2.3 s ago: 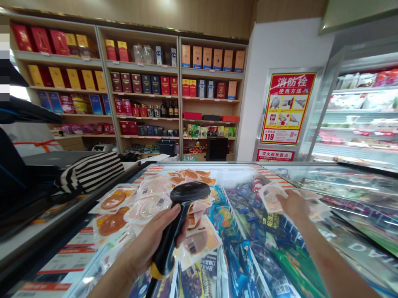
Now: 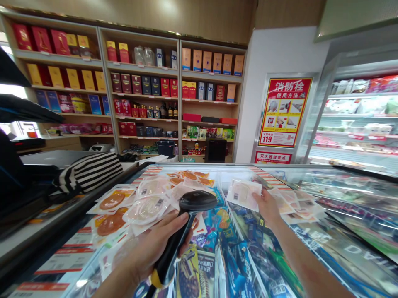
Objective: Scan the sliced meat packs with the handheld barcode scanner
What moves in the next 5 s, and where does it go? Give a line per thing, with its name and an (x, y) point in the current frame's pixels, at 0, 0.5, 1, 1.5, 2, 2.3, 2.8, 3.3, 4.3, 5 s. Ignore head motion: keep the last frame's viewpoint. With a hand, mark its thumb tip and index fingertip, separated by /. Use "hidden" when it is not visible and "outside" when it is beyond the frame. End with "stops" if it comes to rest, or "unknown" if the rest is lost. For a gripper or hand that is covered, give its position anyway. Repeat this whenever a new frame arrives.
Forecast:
black and yellow barcode scanner: (182, 230) (181, 231) (171, 220) (166, 218) (151, 211) (150, 211) (165, 220) (177, 232) (159, 218) (155, 215)
sliced meat pack: (244, 195) (247, 193) (272, 197) (292, 200) hidden hidden hidden hidden hidden hidden
sliced meat pack: hidden hidden hidden hidden (179, 199) (179, 200) (225, 196) (237, 191) (281, 197) (282, 201)
left hand: (188, 214)/(191, 226) (188, 215)/(192, 227) (176, 208)/(180, 225) (173, 204)/(177, 223) (159, 196)/(164, 203) (159, 195)/(162, 208) (172, 204)/(174, 223) (186, 216)/(190, 228) (167, 201)/(169, 217) (165, 199)/(166, 213)

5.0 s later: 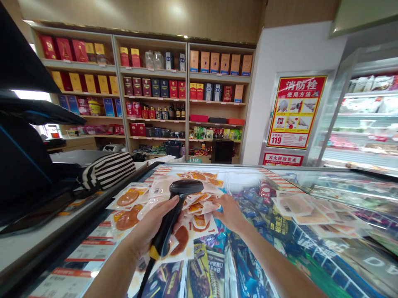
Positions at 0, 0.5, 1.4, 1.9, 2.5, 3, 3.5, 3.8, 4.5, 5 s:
black and yellow barcode scanner: (172, 213) (175, 215) (191, 227) (194, 230) (186, 218) (185, 220) (183, 220) (189, 224) (198, 233) (186, 222)
sliced meat pack: (208, 204) (200, 205) (251, 197) (253, 197) (297, 202) (292, 208) (292, 208) (292, 208) (292, 208) hidden
sliced meat pack: hidden hidden (218, 213) (218, 213) (218, 213) (218, 213) (228, 204) (247, 198) (251, 195) (281, 197)
left hand: (181, 198)/(182, 211) (183, 200)/(185, 212) (198, 211)/(199, 225) (202, 214)/(206, 230) (191, 205)/(193, 221) (191, 203)/(194, 219) (190, 202)/(193, 220) (195, 207)/(198, 226) (206, 220)/(204, 233) (193, 206)/(195, 223)
right hand: (215, 212)/(212, 203) (211, 213)/(206, 210) (262, 198)/(258, 197) (263, 199)/(260, 198) (299, 200)/(298, 197) (228, 216)/(230, 207) (242, 202)/(238, 201) (259, 195)/(257, 196) (263, 196)/(261, 196) (297, 198)/(295, 202)

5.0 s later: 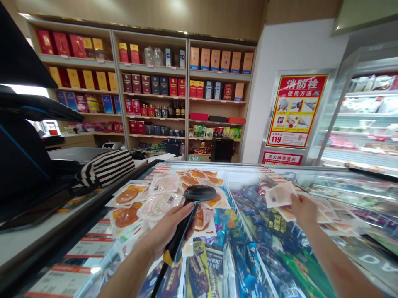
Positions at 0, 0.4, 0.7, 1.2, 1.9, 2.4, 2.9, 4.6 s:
black and yellow barcode scanner: (186, 219) (184, 216) (184, 216) (188, 221) (203, 237) (185, 217) (181, 215) (186, 220)
sliced meat pack: (280, 195) (299, 204) (299, 204) (299, 204) (299, 204) hidden hidden hidden
sliced meat pack: (215, 199) (215, 199) (213, 200) (239, 194) (245, 193) (293, 194) (297, 198) (297, 198)
sliced meat pack: hidden hidden hidden (219, 206) (219, 206) (219, 206) (219, 206) (264, 198)
left hand: (193, 204)/(195, 220) (190, 201)/(193, 215) (190, 201)/(193, 217) (193, 203)/(198, 219) (210, 221)/(212, 236) (192, 203)/(195, 220) (187, 198)/(190, 212) (194, 205)/(196, 220)
right hand: (296, 197)/(294, 200) (267, 195)/(266, 191) (226, 201)/(221, 199) (253, 193)/(251, 192) (256, 197)/(255, 197) (309, 197)/(311, 193) (226, 205)/(229, 198) (277, 194)/(276, 194)

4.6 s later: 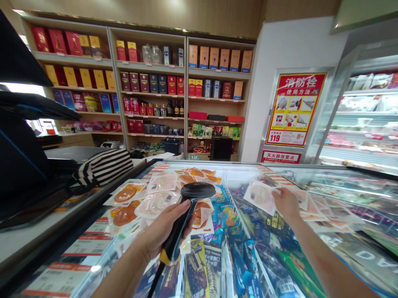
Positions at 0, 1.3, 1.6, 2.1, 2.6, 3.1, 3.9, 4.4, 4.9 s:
black and yellow barcode scanner: (183, 218) (176, 213) (186, 221) (189, 223) (180, 216) (174, 211) (181, 218) (187, 224) (178, 216)
sliced meat pack: (261, 196) (295, 203) (295, 203) (295, 203) (295, 203) (295, 203) (295, 203) (295, 203) hidden
sliced meat pack: hidden hidden (231, 199) (230, 201) (279, 202) (276, 207) stops
sliced meat pack: hidden hidden hidden hidden hidden (211, 192) (234, 198) (242, 196) (273, 195)
left hand: (191, 202)/(193, 218) (183, 196)/(185, 211) (194, 206)/(198, 220) (195, 207)/(200, 221) (185, 202)/(189, 219) (180, 194)/(182, 209) (186, 202)/(191, 219) (194, 208)/(199, 223) (184, 200)/(187, 217)

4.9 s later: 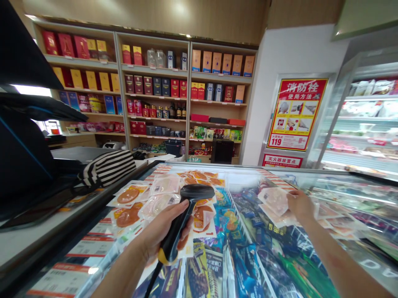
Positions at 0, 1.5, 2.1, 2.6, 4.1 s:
black and yellow barcode scanner: (183, 219) (178, 216) (195, 231) (189, 227) (162, 233)
sliced meat pack: (275, 199) (293, 204) (293, 204) (293, 204) hidden
sliced meat pack: (201, 219) (199, 222) (241, 194) (259, 195) (289, 203)
left hand: (189, 203)/(192, 220) (186, 200)/(187, 214) (201, 216)/(203, 230) (198, 213)/(199, 225) (171, 217)/(174, 235)
right hand: (290, 195)/(289, 195) (209, 230)/(209, 225) (249, 194)/(251, 191) (268, 194)/(268, 191) unknown

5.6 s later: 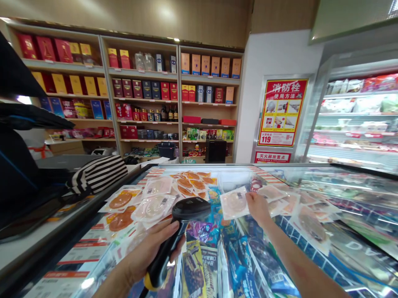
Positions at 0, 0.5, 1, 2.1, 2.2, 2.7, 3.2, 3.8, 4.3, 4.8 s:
black and yellow barcode scanner: (173, 237) (175, 234) hidden (157, 227) (160, 229) (170, 236) (161, 230) (160, 229) (160, 229) (173, 236)
sliced meat pack: (234, 203) (254, 212) stops
sliced meat pack: hidden hidden hidden (206, 200) (215, 198) (222, 193) (266, 191) stops
sliced meat pack: hidden hidden hidden hidden hidden hidden (199, 195) (198, 195) (203, 194) (211, 202)

